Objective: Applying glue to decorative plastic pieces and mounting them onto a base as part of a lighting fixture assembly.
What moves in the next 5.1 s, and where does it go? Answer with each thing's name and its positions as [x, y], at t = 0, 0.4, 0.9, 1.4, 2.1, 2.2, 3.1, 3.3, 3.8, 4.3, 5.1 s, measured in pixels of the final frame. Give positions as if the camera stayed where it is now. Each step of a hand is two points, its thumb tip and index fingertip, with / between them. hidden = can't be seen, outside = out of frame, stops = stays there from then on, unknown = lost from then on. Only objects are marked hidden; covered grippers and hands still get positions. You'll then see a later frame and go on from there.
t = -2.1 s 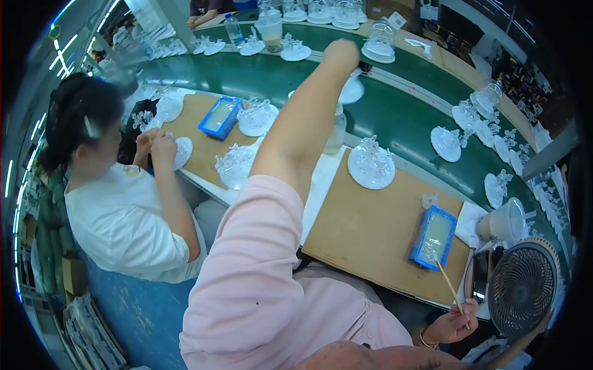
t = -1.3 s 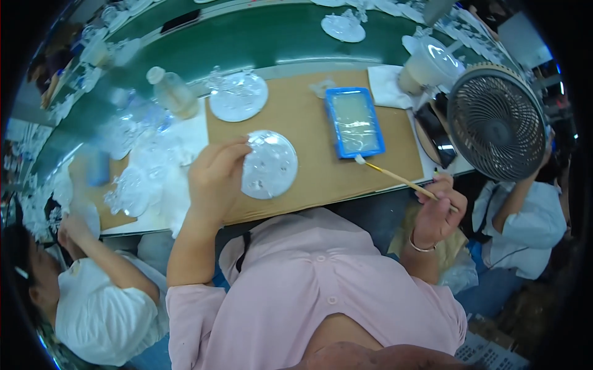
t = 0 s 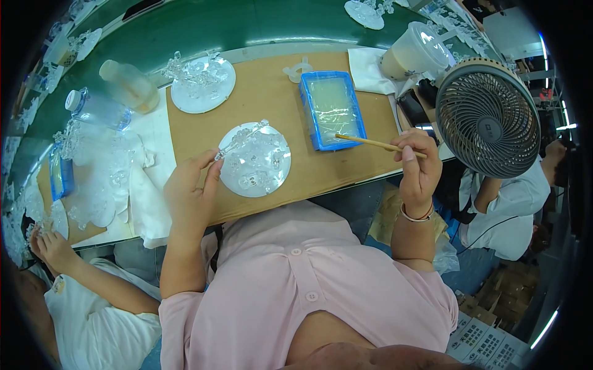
wooden-handled glue brush: [378, 144] [390, 143] [314, 163] [297, 173] [268, 174] [265, 177] [301, 152] [320, 138] [320, 152] [323, 171] [323, 177]
left hand: [219, 164]/[213, 150] [229, 160]/[225, 149] [232, 160]/[230, 150] [235, 159]/[231, 150] [238, 159]/[235, 151] [237, 160]/[235, 151] [237, 159]/[236, 148] [235, 159]/[234, 149] [231, 160]/[228, 149] [227, 164]/[223, 154] [225, 169]/[240, 113]
right hand: [407, 147]/[401, 142] [427, 142]/[419, 141] [342, 159]/[338, 157] [319, 168]/[317, 167] [288, 172]/[287, 169] [283, 182]/[280, 179] [321, 144]/[322, 145] [333, 129]/[332, 130] [337, 161]/[337, 159] [338, 181]/[339, 180] [338, 184]/[339, 182]

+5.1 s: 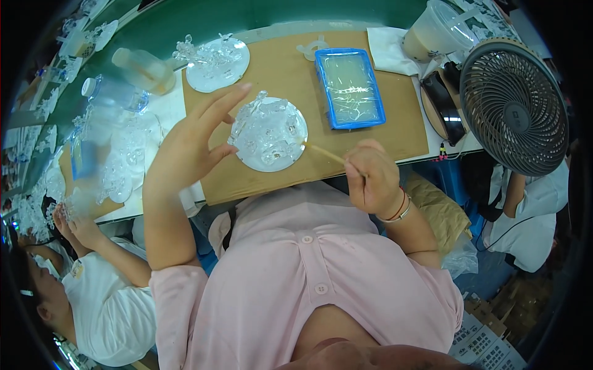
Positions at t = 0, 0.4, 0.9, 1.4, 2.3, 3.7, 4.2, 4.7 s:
wooden-handled glue brush: [332, 156] [388, 134] [390, 143] [343, 143] [323, 170] [388, 134] [338, 168] [343, 163]
clear ornament on white round base: [269, 134] [275, 133] [274, 138] [276, 139] [277, 137] [280, 133] [284, 140] [287, 141]
left hand: [232, 147]/[244, 91] [246, 161]/[260, 106] [258, 173]/[256, 119] [265, 175]/[255, 121] [285, 171]/[257, 124] [257, 145]/[248, 127] [258, 151]/[258, 137] [268, 156]/[265, 145]
right hand: [348, 165]/[350, 163] [415, 144]/[411, 142] [416, 156]/[413, 154] [366, 143]/[365, 142] [350, 179]/[350, 178] [419, 141]/[416, 137] [366, 170]/[367, 171] [370, 171]/[369, 172]

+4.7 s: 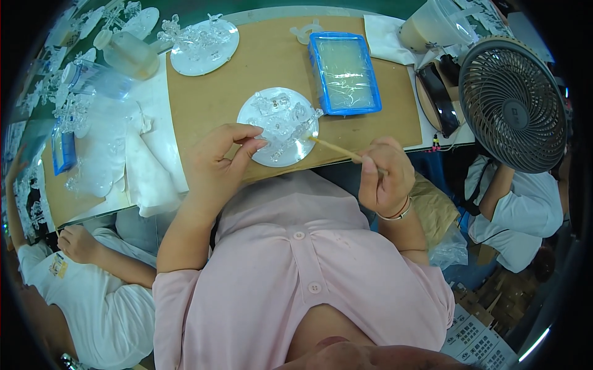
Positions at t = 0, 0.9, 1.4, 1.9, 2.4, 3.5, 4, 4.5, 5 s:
wooden-handled glue brush: [341, 151] [354, 152] [343, 167] [341, 169] [351, 165] [425, 148] [419, 143] [423, 147] [423, 147]
clear ornament on white round base: [278, 127] [283, 128] [286, 127] [290, 129] [297, 136] outside stops
clear ornament on white round base: hidden hidden hidden hidden [149, 7] [149, 7] outside [274, 22] [274, 22]
left hand: [258, 142]/[256, 130] [275, 149]/[269, 144] [286, 152]/[280, 146] [270, 131]/[281, 115] [296, 127]/[322, 111] outside outside outside outside
right hand: [369, 161]/[368, 161] [376, 157]/[373, 163] [368, 177]/[368, 177] [361, 173]/[360, 177] [375, 173]/[373, 171] [472, 190]/[464, 177] [470, 181]/[460, 172] stops

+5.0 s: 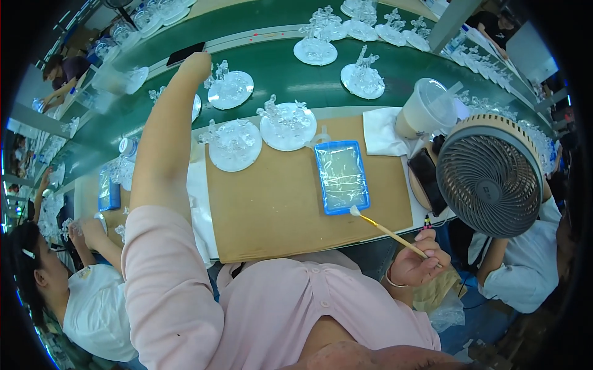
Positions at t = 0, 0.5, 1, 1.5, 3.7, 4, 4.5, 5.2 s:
wooden-handled glue brush: [396, 237] [389, 236] [388, 237] [388, 234] [381, 246] [381, 243] [386, 238] [401, 210]
clear ornament on white round base: [230, 89] [242, 122] [243, 208] stops
clear ornament on white round base: [190, 107] [190, 107] [190, 107] [219, 87] [185, 206] [166, 213] [219, 68] [284, 63]
left hand: [207, 74]/[205, 66] [188, 84]/[202, 68] [199, 115]/[201, 91] [211, 54]/[211, 53] [180, 159]/[186, 148] [150, 182]/[156, 176] [183, 38]/[185, 32] [275, 120]/[278, 105]
right hand: [436, 262]/[428, 254] [434, 260]/[425, 252] [432, 261]/[424, 253] [433, 260]/[425, 252] [427, 273]/[420, 263] [427, 269]/[420, 258] [426, 263]/[421, 253] [438, 232]/[430, 225]

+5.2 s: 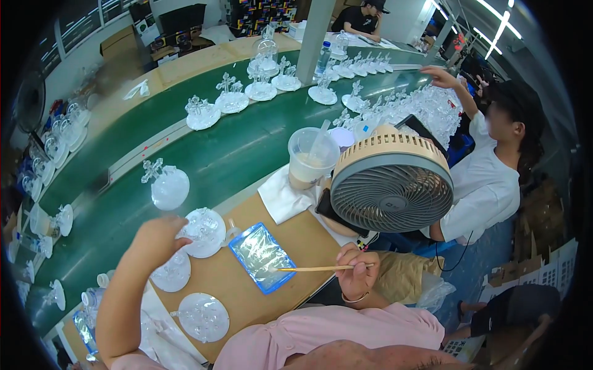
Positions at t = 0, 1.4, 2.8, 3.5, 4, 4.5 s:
wooden-handled glue brush: [320, 268] [298, 276] [293, 274] [292, 279] [305, 272] [310, 287]
clear ornament on white round base: [202, 232] [253, 322] [240, 311] stops
left hand: [186, 242]/[182, 226] [230, 341]/[236, 329] [218, 312]/[209, 307] [215, 320]/[210, 319] [217, 320]/[211, 320] [222, 322]/[211, 319]
right hand: [362, 268]/[353, 263] [312, 265]/[312, 263] [308, 264]/[307, 262] [309, 268]/[309, 267] [331, 259]/[327, 260] [342, 271]/[336, 269]

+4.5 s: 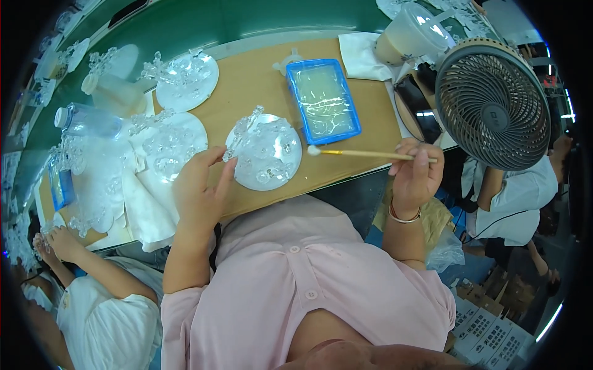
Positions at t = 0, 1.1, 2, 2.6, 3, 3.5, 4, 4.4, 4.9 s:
wooden-handled glue brush: [372, 154] [308, 155] [317, 147] [304, 176] [300, 143] [305, 132] [311, 138] [326, 163] [313, 185]
clear ornament on white round base: [117, 62] [117, 62] [117, 62] [117, 62] [117, 62] [117, 62] [283, 12] [261, 43] [248, 64]
left hand: [232, 161]/[221, 151] [232, 159]/[224, 152] [224, 154]/[226, 140] [223, 152]/[222, 141] [226, 152]/[225, 141] [240, 31]/[236, 7] [272, 13]/[267, 3] [247, 43]/[238, 32] [238, 139]/[246, 111]
right hand: [423, 151]/[413, 147] [332, 159]/[331, 158] [336, 159]/[338, 157] [324, 189]/[327, 187] [307, 146]/[312, 144] [311, 138]/[316, 135] [324, 152]/[326, 148] [341, 177]/[343, 173] [332, 195]/[333, 193]

